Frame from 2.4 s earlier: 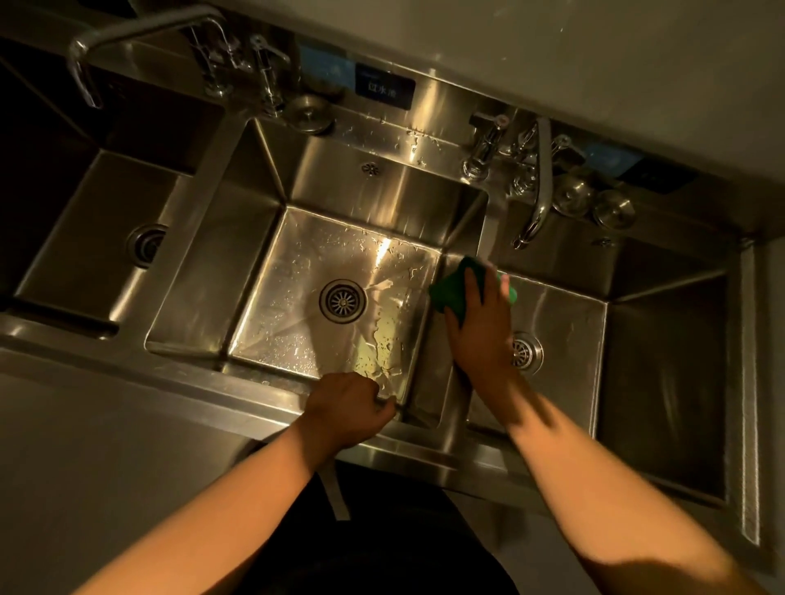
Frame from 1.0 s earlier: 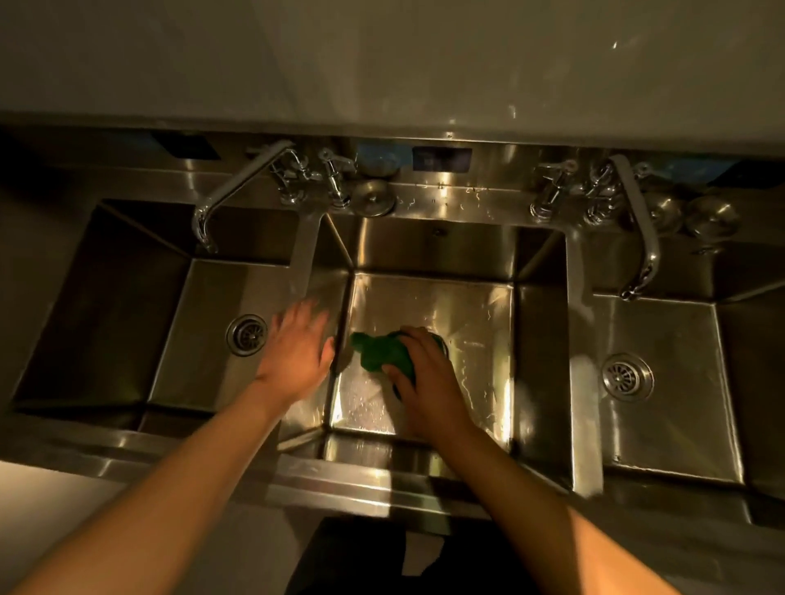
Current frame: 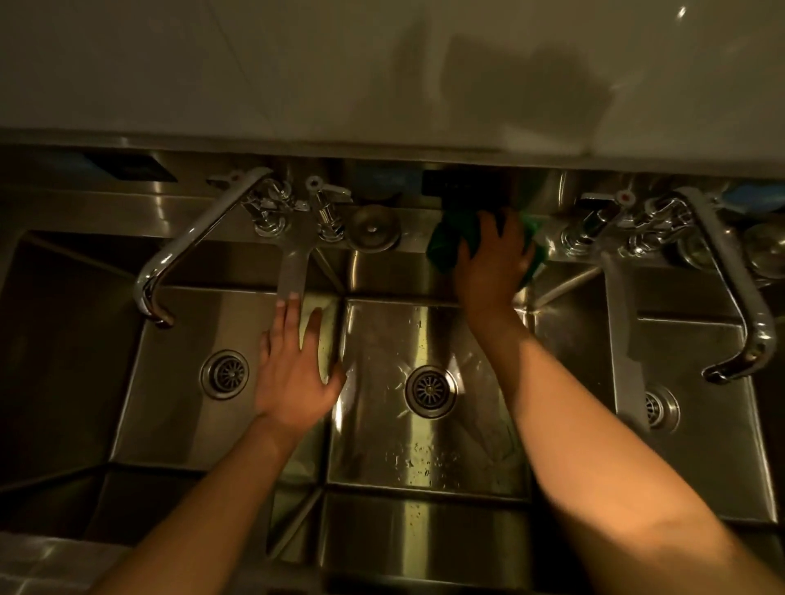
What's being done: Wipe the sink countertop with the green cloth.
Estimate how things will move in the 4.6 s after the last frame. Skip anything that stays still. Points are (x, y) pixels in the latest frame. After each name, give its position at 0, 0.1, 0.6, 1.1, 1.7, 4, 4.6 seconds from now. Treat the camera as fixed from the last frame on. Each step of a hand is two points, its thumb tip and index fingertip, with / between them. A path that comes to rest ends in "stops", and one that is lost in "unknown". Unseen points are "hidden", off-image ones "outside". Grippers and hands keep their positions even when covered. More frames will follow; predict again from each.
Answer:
green cloth: (481, 244) (461, 242) (480, 240) (518, 241) (399, 372) (326, 446) (356, 531)
left hand: (344, 363)/(313, 316) (342, 365)/(315, 314) (341, 365)/(313, 311) (342, 363)/(315, 313) (306, 379)/(299, 319) (284, 382)/(288, 342) (320, 540)/(333, 491)
right hand: (467, 244)/(483, 216) (444, 242)/(459, 216) (466, 247)/(480, 219) (506, 260)/(521, 229) (404, 352)/(410, 343) (315, 439)/(318, 431) (338, 538)/(333, 530)

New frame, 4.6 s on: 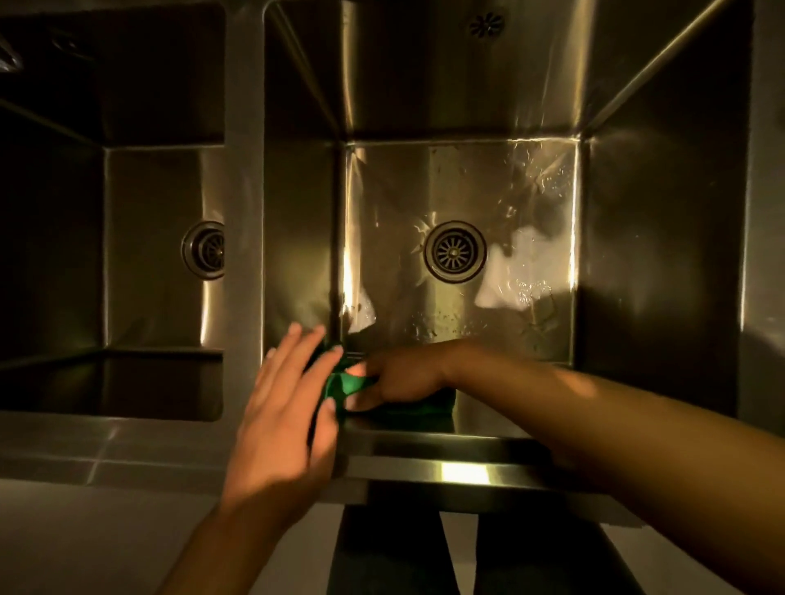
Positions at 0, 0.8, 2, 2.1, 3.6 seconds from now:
green cloth: (374, 393) (475, 392) (510, 380) (505, 377) (675, 300)
left hand: (327, 397)/(339, 344) (386, 376)/(390, 379) (431, 376)/(412, 415) (451, 379)/(436, 420) (618, 410)/(575, 395)
right hand: (352, 399)/(348, 394) (478, 407)/(459, 390) (537, 402)/(506, 373) (547, 407)/(504, 375) (637, 375)/(621, 341)

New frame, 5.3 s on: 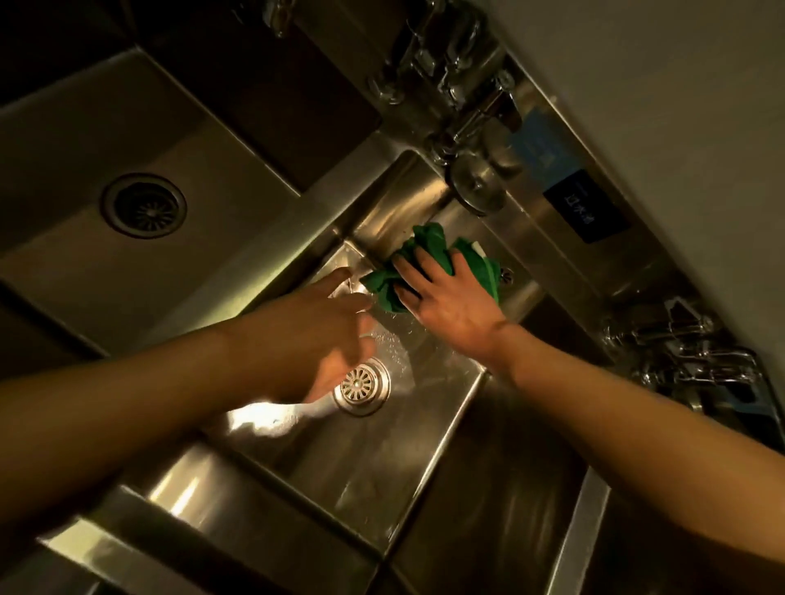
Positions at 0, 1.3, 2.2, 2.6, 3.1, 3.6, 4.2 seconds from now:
green cloth: (435, 266) (505, 311) (498, 336) (505, 339) (488, 332) (523, 335) (493, 339)
left hand: (326, 372)/(328, 365) (320, 356)/(297, 343) (401, 450)/(385, 441) outside/(544, 503) (581, 582)/(601, 507) (581, 577)/(604, 510) (580, 573)/(600, 506)
right hand: (429, 306)/(401, 279) (506, 338)/(482, 320) (504, 358)/(487, 343) (521, 362)/(501, 351) (500, 353)/(481, 344) (554, 356)/(528, 346) (498, 364)/(488, 358)

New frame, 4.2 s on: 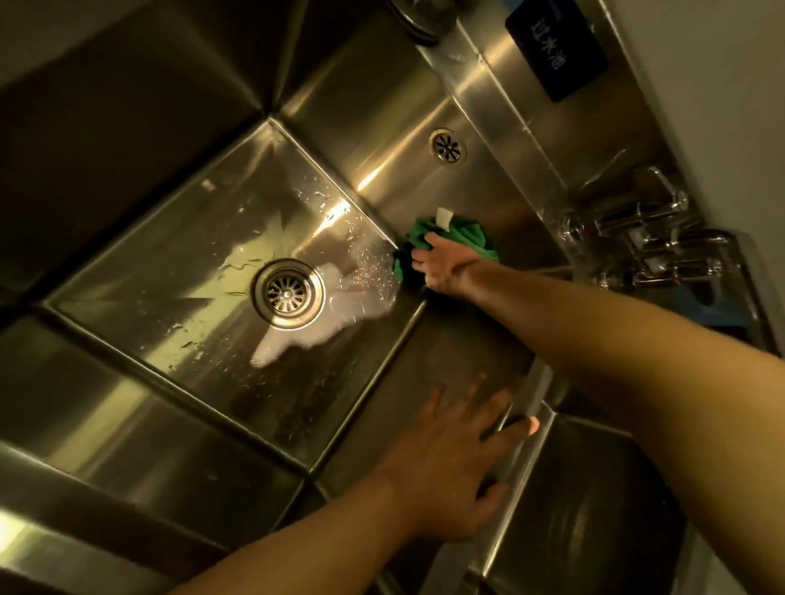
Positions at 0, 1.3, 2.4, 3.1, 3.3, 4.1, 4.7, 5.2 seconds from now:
green cloth: (444, 249) (352, 229) (188, 292) (279, 187) (214, 220) (286, 197) (209, 237) (188, 264)
left hand: (504, 478)/(534, 410) (142, 219)/(141, 208) (135, 225)/(112, 204) (142, 210)/(98, 191) (137, 205)/(96, 187) (138, 209)/(93, 187) (144, 213)/(105, 195) (135, 213)/(105, 194)
right hand: (446, 276)/(438, 271) (354, 222)/(375, 220) (163, 334)/(155, 279) (249, 211)/(270, 176) (178, 256)/(195, 205) (272, 218)/(281, 175) (168, 271)/(174, 219) (173, 306)/(162, 249)

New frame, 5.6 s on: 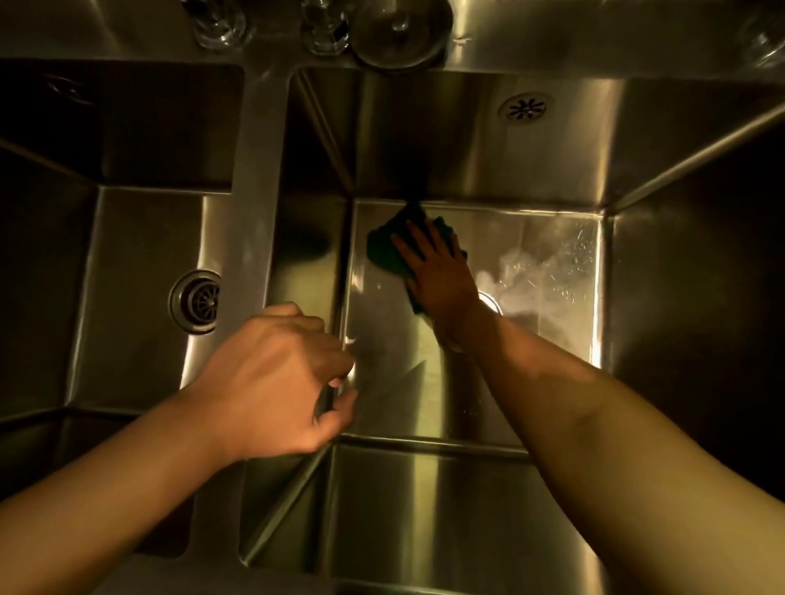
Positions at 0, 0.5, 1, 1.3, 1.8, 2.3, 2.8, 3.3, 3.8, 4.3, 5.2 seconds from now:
green cloth: (411, 247) (501, 251) (518, 294) (495, 345) (432, 411) (507, 390) (541, 318) (562, 238) (556, 290) (564, 302) (492, 242)
left hand: (353, 390)/(335, 390) (409, 402)/(387, 399) (523, 531)/(487, 509) (511, 546)/(464, 558) (507, 534)/(469, 538) (510, 539)/(469, 538) (606, 544)/(542, 552) (609, 545)/(536, 544) (617, 544)/(545, 553) (621, 545)/(551, 551) (596, 545)/(529, 554)
right hand: (410, 277)/(399, 240) (494, 285)/(495, 239) (514, 322)/(510, 280) (500, 382)/(486, 349) (448, 442)/(410, 418) (527, 425)/(493, 387) (535, 363)/(531, 314) (542, 276)/(555, 225) (539, 332)/(552, 285) (545, 337)/(553, 293) (476, 269)/(482, 228)

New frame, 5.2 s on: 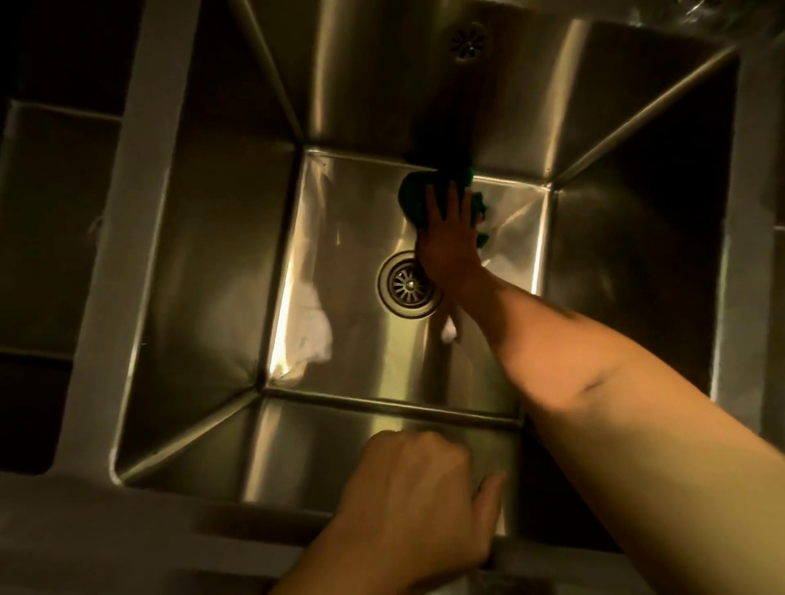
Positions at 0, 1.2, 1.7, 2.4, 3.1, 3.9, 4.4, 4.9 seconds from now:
green cloth: (442, 205) (416, 368) (503, 287) (483, 274) (493, 422) outside outside (752, 594)
left hand: (494, 476)/(430, 487) (505, 463)/(463, 472) (502, 469)/(454, 492) (500, 469)/(451, 488) (490, 472)/(443, 480) (489, 492)/(431, 483) (480, 479)/(432, 512) (629, 556)/(584, 558)
right hand: (425, 231)/(434, 190) (429, 404)/(392, 371) (503, 328)/(496, 290) (480, 325)/(470, 287) (493, 432)/(474, 411) outside/(631, 585) outside/(593, 543) outside/(673, 579)

